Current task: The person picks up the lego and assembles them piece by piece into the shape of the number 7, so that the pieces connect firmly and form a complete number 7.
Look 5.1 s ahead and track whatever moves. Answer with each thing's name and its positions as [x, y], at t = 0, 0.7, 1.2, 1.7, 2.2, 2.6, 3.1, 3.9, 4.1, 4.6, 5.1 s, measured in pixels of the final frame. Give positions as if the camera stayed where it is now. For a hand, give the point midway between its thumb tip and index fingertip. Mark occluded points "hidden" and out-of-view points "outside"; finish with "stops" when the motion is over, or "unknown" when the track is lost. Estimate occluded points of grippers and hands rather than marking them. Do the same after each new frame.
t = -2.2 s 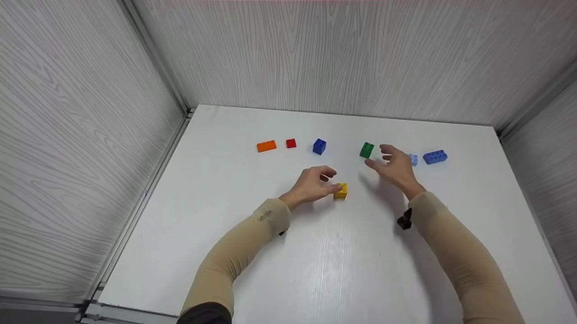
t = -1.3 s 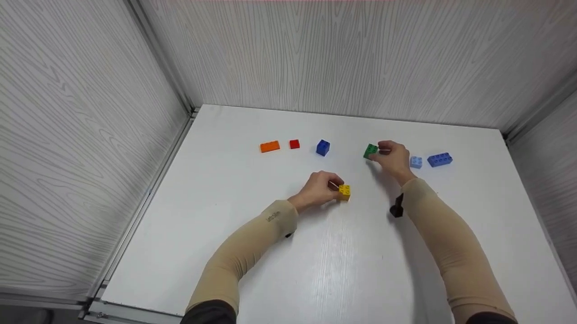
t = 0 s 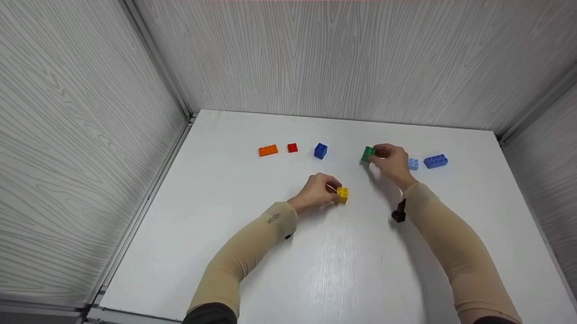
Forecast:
green lego brick: [368, 154] [363, 160] [358, 170] [350, 177] [346, 186] stops
left hand: [337, 188] [337, 188] [337, 188] [338, 189] [336, 189] [336, 189] [334, 190] [334, 190] [334, 190] [333, 187] [322, 162]
right hand: [367, 148] [361, 155] [357, 164] [349, 172] [345, 180] stops

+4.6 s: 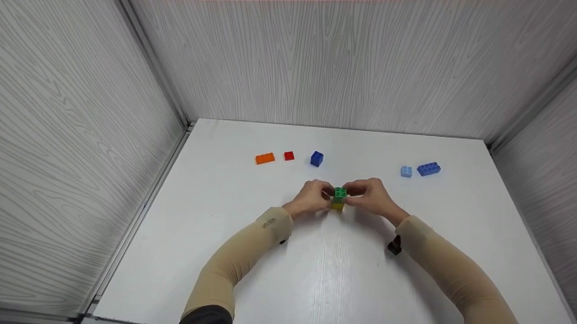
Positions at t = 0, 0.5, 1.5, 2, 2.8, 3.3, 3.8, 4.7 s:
dark blue square lego brick: [316, 158] [316, 158] [318, 157] [318, 157] [323, 159] [331, 167] [336, 177] [342, 187]
left hand: [329, 194] [318, 170] [316, 154] [315, 153] [321, 154] [327, 161] [334, 172] [340, 182]

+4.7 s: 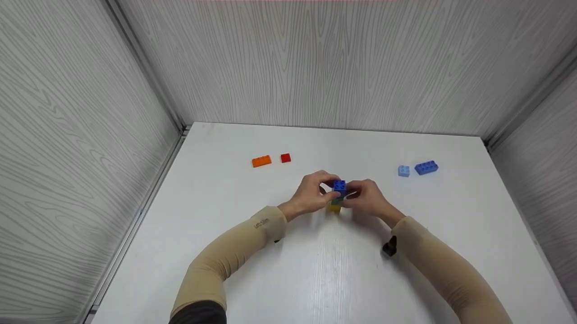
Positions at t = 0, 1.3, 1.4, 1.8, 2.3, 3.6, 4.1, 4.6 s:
left hand: [337, 184] [332, 185] [327, 184] [306, 174] [281, 165] [259, 157] [259, 159] [262, 162]

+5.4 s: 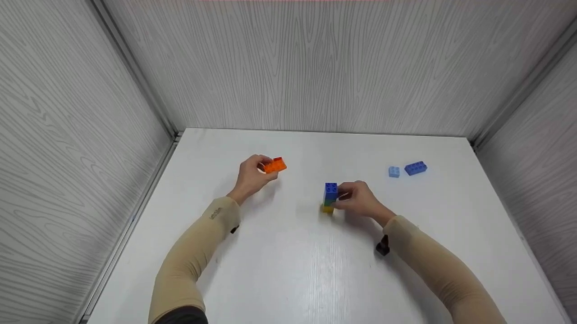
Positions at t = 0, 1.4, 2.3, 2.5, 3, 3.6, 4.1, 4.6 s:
orange rectangular lego piece: [275, 167] [312, 180] [326, 185] stops
left hand: [272, 164] [309, 178] [324, 182] [324, 183] [324, 183] [318, 183] [298, 176] [281, 164]
right hand: [327, 195] [327, 194] [327, 182] stops

